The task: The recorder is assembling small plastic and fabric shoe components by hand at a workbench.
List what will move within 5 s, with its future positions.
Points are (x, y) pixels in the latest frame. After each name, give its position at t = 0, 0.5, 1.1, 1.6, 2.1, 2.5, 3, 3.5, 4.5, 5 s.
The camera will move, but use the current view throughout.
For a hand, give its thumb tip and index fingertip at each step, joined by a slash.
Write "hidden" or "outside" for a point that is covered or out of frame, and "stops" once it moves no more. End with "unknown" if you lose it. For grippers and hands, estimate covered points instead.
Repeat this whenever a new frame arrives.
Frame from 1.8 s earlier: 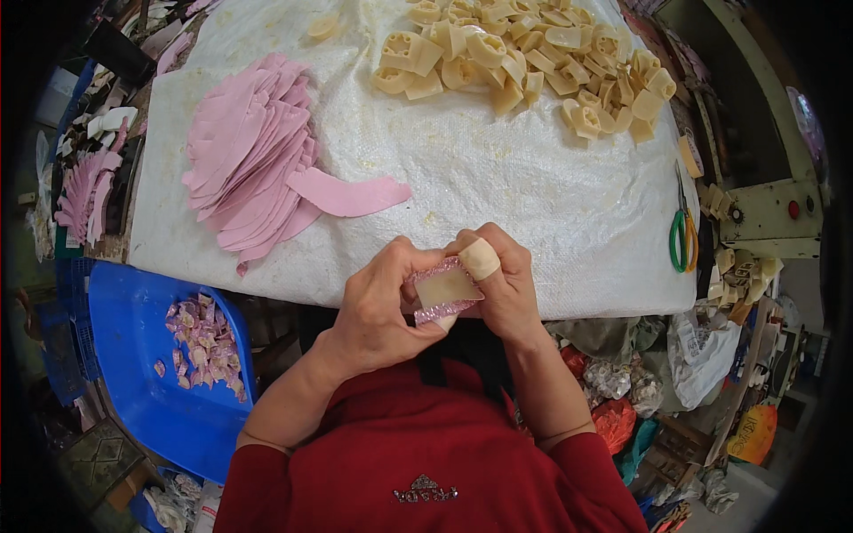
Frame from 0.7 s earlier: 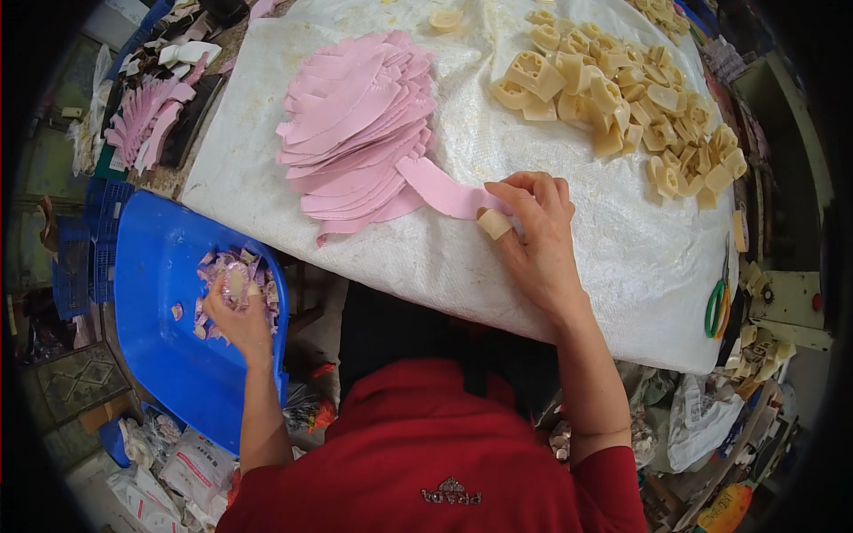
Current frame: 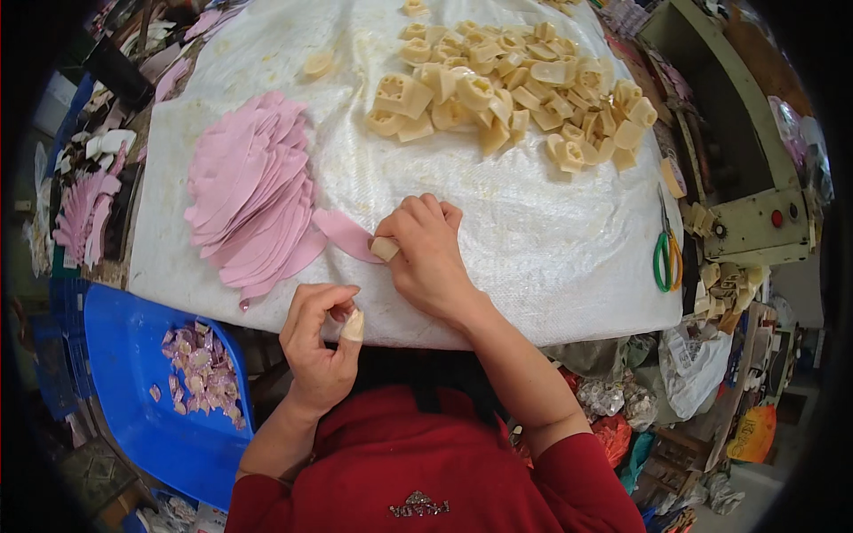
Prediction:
curved pink fabric strip: (357, 241) (387, 252) (384, 259) (384, 277) (389, 292) (392, 288) (413, 305) (423, 310) (440, 310) (436, 316)
beige plastic heel block: hidden hidden (484, 216) (438, 304) (436, 315) (426, 300) (424, 288) (432, 315) (431, 331) (427, 309)
left hand: (358, 315)/(350, 288) (363, 249)/(398, 227) (366, 262)/(405, 245) (386, 295)/(418, 262) (391, 322)/(421, 289) (373, 301)/(392, 279) (408, 311)/(414, 290) (439, 314)/(424, 312) (415, 347)/(412, 340) (411, 328)/(415, 328)
right hand: (386, 246)/(387, 237) (515, 155)/(514, 115) (511, 224)/(498, 189) (442, 309)/(457, 284) (444, 311)/(454, 297) (441, 310)/(443, 299) (443, 304)/(430, 284) (435, 321)/(439, 310) (484, 307)/(454, 299) (446, 314)/(429, 303)

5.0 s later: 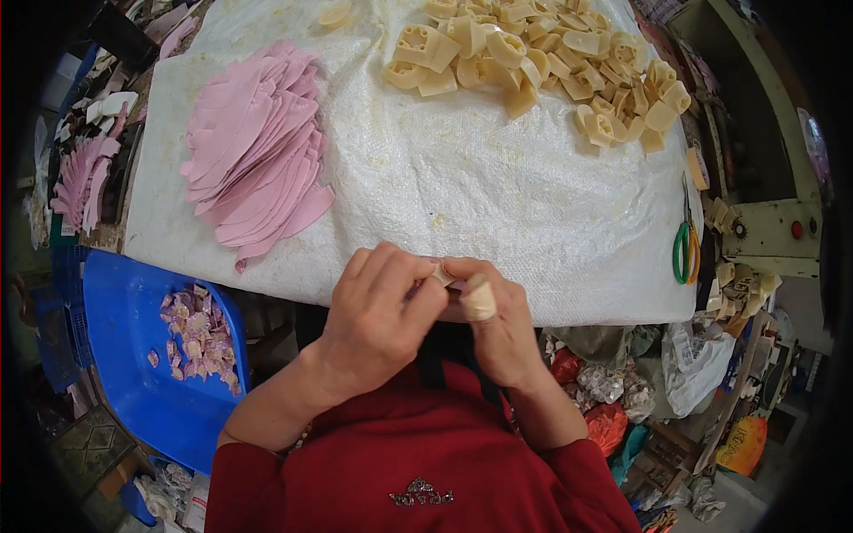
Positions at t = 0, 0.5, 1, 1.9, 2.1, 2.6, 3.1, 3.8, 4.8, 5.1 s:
curved pink fabric strip: (452, 284) (442, 293) (449, 274) (445, 278) (428, 278) (431, 292) (432, 269) (453, 254) (467, 255) (451, 260)
beige plastic heel block: (441, 276) (442, 297) (451, 272) (468, 271) (447, 287) (451, 323) (443, 281) (446, 280) (451, 281) (445, 288)
left hand: (422, 296)/(427, 296) (428, 299)/(423, 306) (445, 279)/(438, 269) (440, 320)/(452, 274) (441, 293)/(454, 229) (447, 316)/(448, 236) (433, 296)/(435, 223) (445, 304)/(443, 250) (461, 283)/(433, 264) (455, 287)/(429, 270)
right hand: (463, 283)/(444, 269) (445, 294)/(442, 240) (453, 281)/(460, 259) (461, 306)/(471, 244) (436, 320)/(445, 263) (446, 292)/(423, 280) (461, 294)/(434, 241) (487, 271)/(462, 251) (474, 253)/(448, 243) (457, 271)/(444, 245)

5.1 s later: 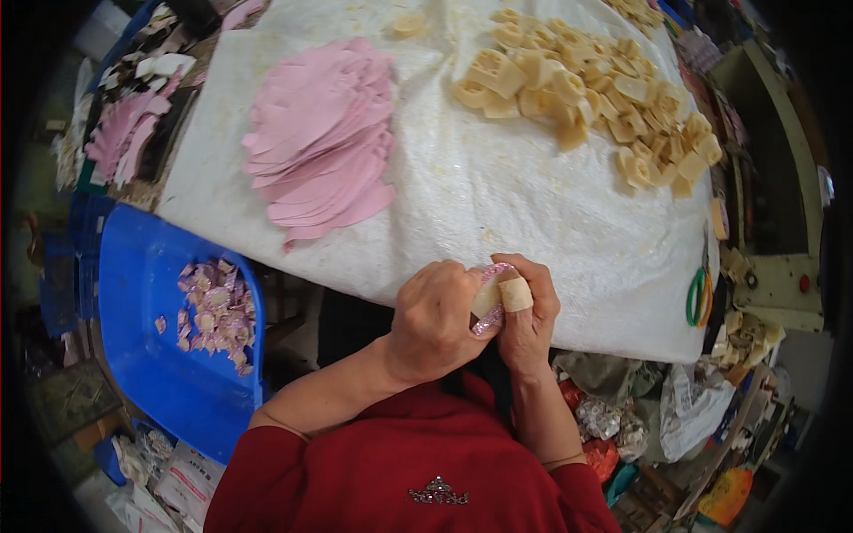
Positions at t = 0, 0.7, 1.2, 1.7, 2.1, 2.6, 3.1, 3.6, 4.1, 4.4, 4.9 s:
curved pink fabric strip: (349, 217) (346, 221) (356, 219) (481, 247) (458, 222) (458, 239) (458, 248) (458, 261) (453, 261) (453, 261) (465, 280)
beige plastic heel block: hidden hidden hidden hidden hidden hidden (589, 273) (493, 301) (485, 283) (476, 272) (486, 273)
beige plastic heel block: hidden hidden hidden hidden hidden (560, 193) (556, 227) stops
left hand: (497, 298)/(481, 277) (215, 290)/(189, 276) (283, 249)/(294, 236) (447, 252)/(490, 242) (431, 215)/(470, 209) (439, 233)/(473, 229) (437, 244)/(470, 238) (443, 272)/(482, 259) (447, 280)/(477, 255) (443, 271)/(459, 257) (466, 284)/(472, 263)
right hand: (502, 283)/(492, 258) (401, 219)/(386, 207) (452, 232)/(438, 223) (527, 262)/(530, 245) (582, 150)/(598, 146) (596, 236)/(593, 206) (586, 290)/(593, 251) (493, 299)/(516, 287) (492, 288)/(501, 272) (495, 295)/(491, 274) (491, 290)/(491, 272)

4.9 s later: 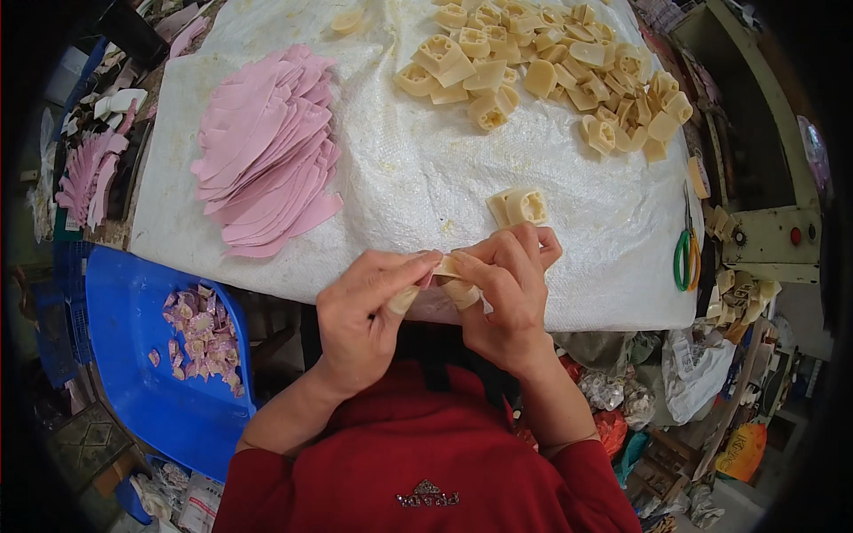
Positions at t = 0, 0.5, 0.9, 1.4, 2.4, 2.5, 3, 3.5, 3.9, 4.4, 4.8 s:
curved pink fabric strip: (425, 277) (423, 252) (421, 232) (473, 286) (459, 312) (455, 291) (459, 276) (449, 283) (439, 281) (437, 301) (428, 277)
beige plastic heel block: (446, 266) (422, 258) (402, 251) (458, 305) (457, 296) (456, 286) (463, 277) (471, 280) (456, 294) (459, 327) (448, 293)
left hand: (427, 282)/(429, 259) (452, 293)/(432, 294) (396, 278)/(400, 274) (437, 318)/(441, 317) (440, 308)/(438, 311) (454, 305)/(449, 299) (456, 289)/(449, 281) (451, 309)/(459, 306) (449, 296)/(462, 238) (456, 318)/(457, 244) (429, 286)/(423, 225)
right hand: (457, 282)/(451, 265) (446, 314)/(439, 296) (452, 309)/(451, 277) (510, 290)/(481, 282) (458, 284)/(450, 247) (487, 270)/(471, 228) (461, 280)/(466, 271) (473, 305)/(469, 252) (448, 318)/(455, 267) (447, 302)/(428, 299) (455, 300)/(428, 257)

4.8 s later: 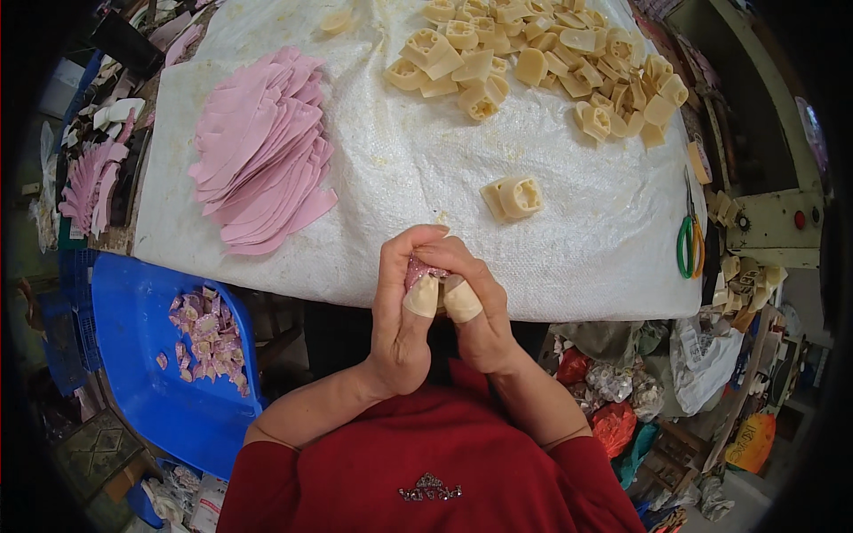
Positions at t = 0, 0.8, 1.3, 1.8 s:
curved pink fabric strip: (420, 269) (448, 249) (432, 257) (444, 244)
left hand: (420, 278)/(414, 217) (443, 301)/(438, 243) (438, 290)/(436, 247) (454, 269)/(429, 251)
right hand: (447, 291)/(418, 249) (475, 261)/(456, 253) (454, 245)/(446, 246) (459, 242)/(437, 239)

